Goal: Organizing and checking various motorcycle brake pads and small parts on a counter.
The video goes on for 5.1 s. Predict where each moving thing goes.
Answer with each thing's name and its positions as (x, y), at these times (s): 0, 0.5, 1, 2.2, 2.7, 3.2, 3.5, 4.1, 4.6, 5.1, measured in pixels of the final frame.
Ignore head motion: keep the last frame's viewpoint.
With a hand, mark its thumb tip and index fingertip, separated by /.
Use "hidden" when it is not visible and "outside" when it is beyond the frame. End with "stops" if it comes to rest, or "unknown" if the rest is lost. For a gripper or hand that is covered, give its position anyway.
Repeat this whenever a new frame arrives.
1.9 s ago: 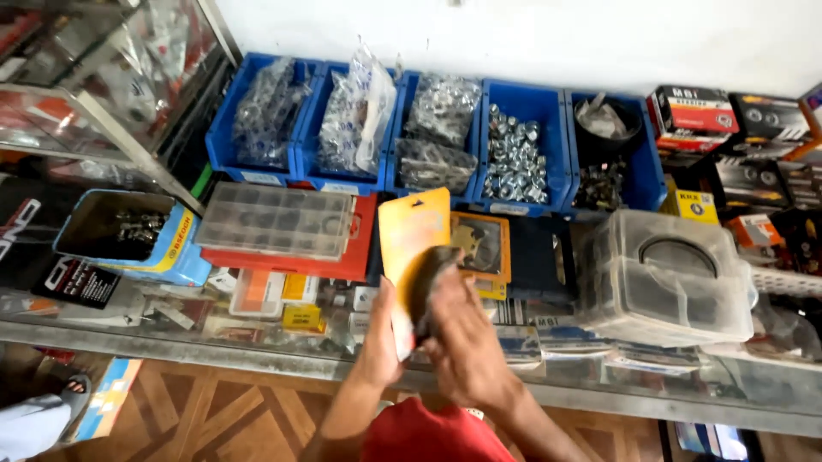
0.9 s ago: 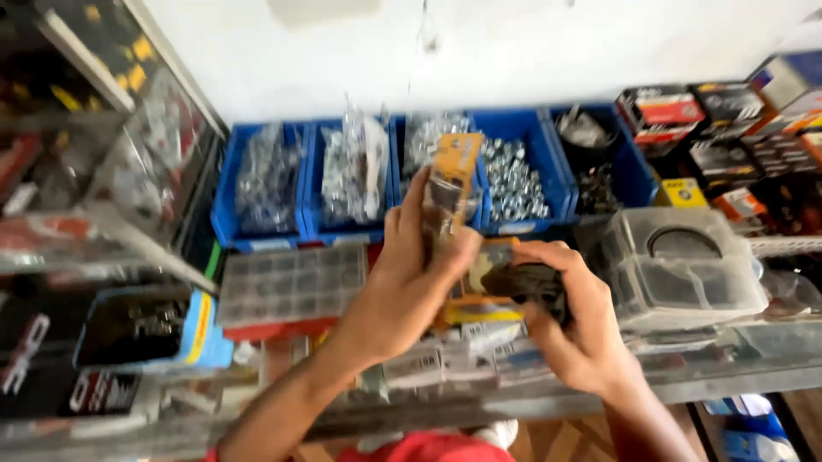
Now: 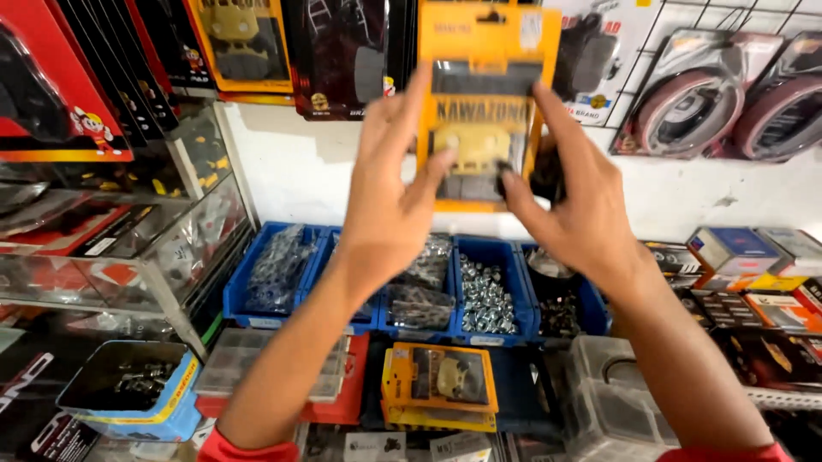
orange Kawazono brake pad pack: (484, 110) (483, 63) (489, 42) hidden hidden hidden hidden hidden hidden hidden
orange Kawazono brake pad pack: (441, 379) (441, 379) (441, 379) (441, 379) (445, 374) (448, 377) (454, 389) (438, 401) (440, 390) (403, 383)
dark wiping cloth: (547, 173) (553, 118) (509, 158) (493, 348) (485, 385) (481, 385) (488, 401) (497, 442) (442, 393) (399, 407)
left hand: (451, 150)/(430, 66) (451, 87)/outside (462, 76)/(468, 5) (415, 351)/(409, 336) outside (425, 453)/outside (432, 446)/(395, 440) (447, 434)/(454, 423) (426, 401)/(430, 380) (389, 386)/(395, 374)
right hand: (512, 179)/(542, 91) (515, 115)/(547, 22) (509, 102)/(529, 23) (484, 348)/(474, 328) (474, 419)/(468, 363) (472, 421)/(464, 365) (481, 437)/(480, 369) outside/(502, 440) (444, 400)/(445, 368) (398, 415)/(401, 393)

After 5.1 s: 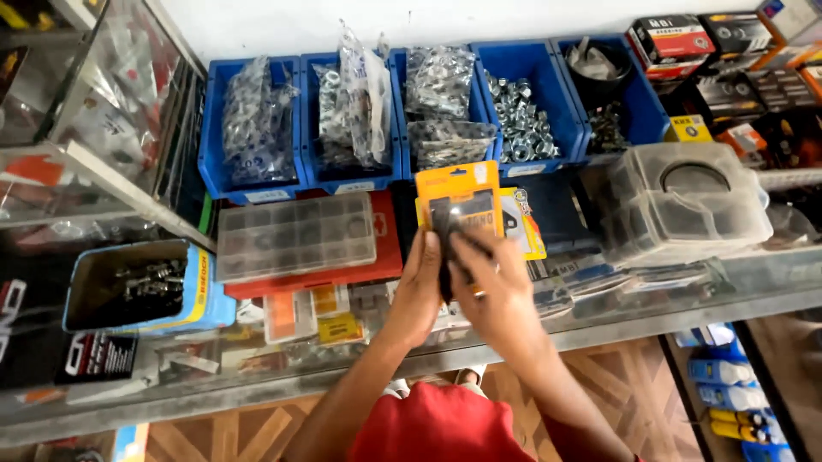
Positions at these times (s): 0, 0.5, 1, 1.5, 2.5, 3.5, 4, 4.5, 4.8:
orange Kawazono brake pad pack: (461, 225) (432, 240) (452, 274) (523, 297) (640, 287) (492, 270) (420, 272) (397, 279) (419, 310)
dark wiping cloth: (456, 250) (443, 274) (484, 229) (573, 246) (661, 262) (563, 323) (503, 335) (469, 328) (469, 298)
left hand: (443, 230)/(434, 215) (405, 256)/(423, 240) (454, 306)/(440, 262) (508, 306)/(501, 282) (635, 312)/(602, 257) (504, 308)/(469, 260) (430, 308)/(386, 272) (393, 307)/(361, 275) (420, 341)/(415, 295)
right hand: (456, 258)/(457, 235) (450, 302)/(444, 274) (487, 247)/(481, 227) (584, 254)/(566, 248) (649, 272)/(650, 259) (552, 326)/(558, 313) (488, 323)/(488, 316) (464, 323)/(457, 309) (466, 286)/(457, 274)

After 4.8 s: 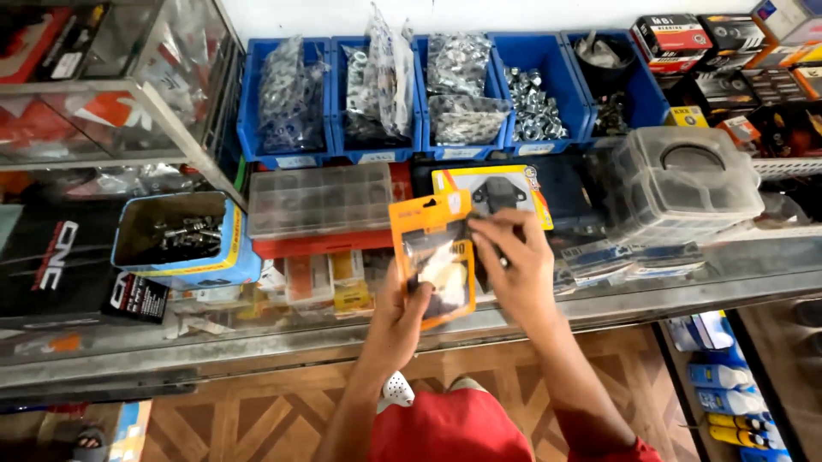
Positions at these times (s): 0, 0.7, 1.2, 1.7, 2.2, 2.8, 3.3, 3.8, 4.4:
orange Kawazono brake pad pack: (433, 261) (465, 246) (542, 226) (524, 221) (526, 240) (505, 238) (494, 231) (454, 244) (340, 282)
dark wiping cloth: (480, 246) (494, 222) (599, 231) (635, 197) (623, 203) (596, 199) (608, 240) (588, 266) (600, 264)
left hand: (434, 291)/(428, 250) (461, 270)/(460, 236) (544, 242)/(510, 208) (508, 255)/(525, 233) (521, 261)/(539, 236) (503, 258)/(533, 240) (475, 237)/(503, 200) (476, 257)/(438, 217) (386, 288)/(286, 278)
right hand: (477, 235)/(469, 224) (491, 241)/(490, 231) (596, 222)/(566, 215) (593, 258)/(580, 208) (570, 240)/(571, 186) (565, 266)/(554, 216) (616, 253)/(592, 235) (586, 257)/(571, 248) (413, 317)/(382, 287)

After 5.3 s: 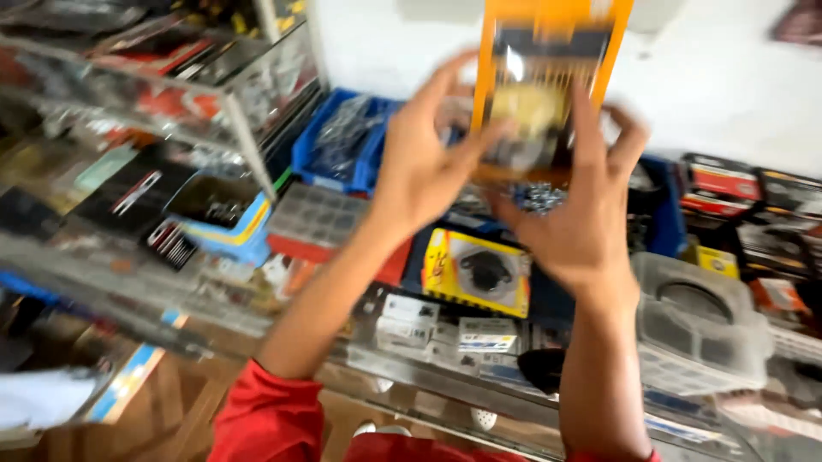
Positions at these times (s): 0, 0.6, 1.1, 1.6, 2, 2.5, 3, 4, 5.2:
orange Kawazono brake pad pack: (539, 87) outside hidden hidden hidden hidden hidden hidden hidden
yellow GPC brake pad pack: (477, 272) (477, 272) (477, 272) (477, 272) (490, 279) (485, 291) (437, 320) (488, 321) (489, 336)
dark wiping cloth: (542, 370) (542, 370) (542, 370) (542, 370) (542, 370) (550, 370) (558, 370) (523, 329) (534, 301)
left hand: (512, 135)/(478, 48) outside outside (568, 100)/(570, 69) (456, 285)/(452, 257) (463, 300)/(429, 259) (416, 313)/(425, 303) (468, 317)/(476, 305) (476, 322)/(503, 321)
right hand: (497, 193)/(577, 85) outside outside (565, 103)/(580, 90) (506, 325)/(510, 259) (487, 343)/(509, 282) (544, 383)/(547, 355) (516, 351)/(510, 328) (485, 358)/(500, 297)

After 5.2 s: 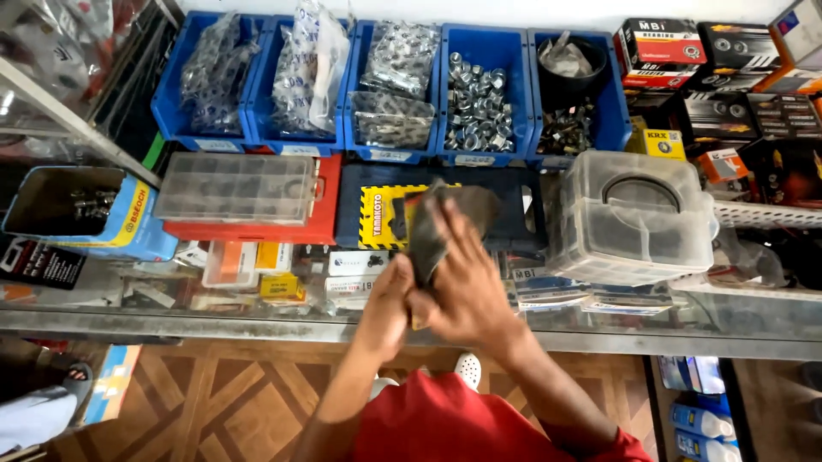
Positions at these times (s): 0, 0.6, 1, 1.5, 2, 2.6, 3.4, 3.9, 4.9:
yellow GPC brake pad pack: (419, 263) (429, 264) (399, 241) (419, 245) (447, 278) (398, 251) (412, 293) (332, 184) hidden
dark wiping cloth: (447, 225) (468, 247) (422, 265) (469, 269) (459, 281) (426, 256) (457, 229) (479, 291) (490, 294)
left hand: (394, 258)/(429, 245) (402, 262)/(417, 243) (381, 246)/(382, 227) (393, 255)/(390, 223) (473, 319)/(447, 219) (351, 263)/(397, 242) (410, 340)/(404, 311) (388, 230)/(329, 125) unknown
right hand: (406, 297)/(413, 226) (450, 314)/(458, 234) (410, 345)/(411, 273) (459, 303)/(484, 245) (470, 357)/(456, 296) (429, 336)/(410, 283) (476, 257)/(464, 225) (475, 289)/(470, 260) unknown

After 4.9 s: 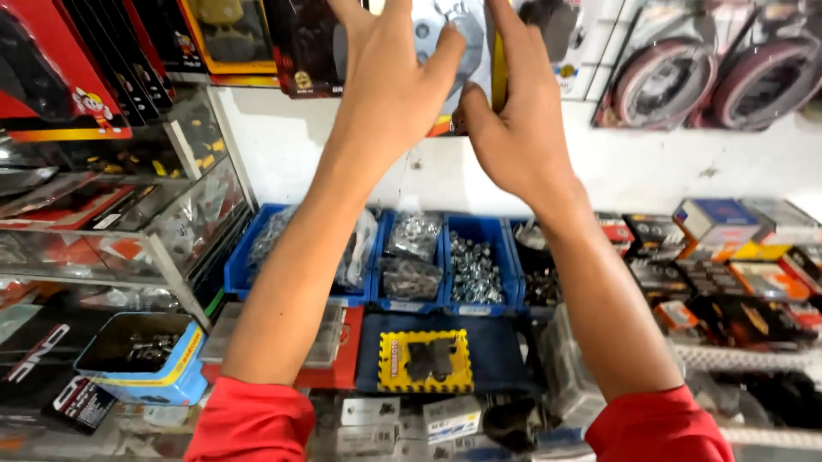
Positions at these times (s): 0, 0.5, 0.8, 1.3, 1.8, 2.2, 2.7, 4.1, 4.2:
yellow GPC brake pad pack: (456, 51) (468, 45) (465, 37) hidden hidden hidden hidden hidden hidden
yellow-black Yamakoto brake pad pack: (425, 359) (425, 359) (425, 359) (425, 359) (425, 359) (433, 356) (434, 357) (440, 363) (447, 371)
dark wiping cloth: (510, 424) (510, 424) (510, 424) (510, 424) (508, 405) (502, 409) (509, 386) (464, 354) (450, 353)
right hand: (479, 92)/(494, 1) (452, 87)/(491, 4) (447, 71)/(485, 6) (479, 210)/(493, 168) (504, 426)/(507, 396) (501, 420)/(501, 406) (511, 383)/(507, 372) (474, 366)/(485, 333) (454, 362)/(454, 339)

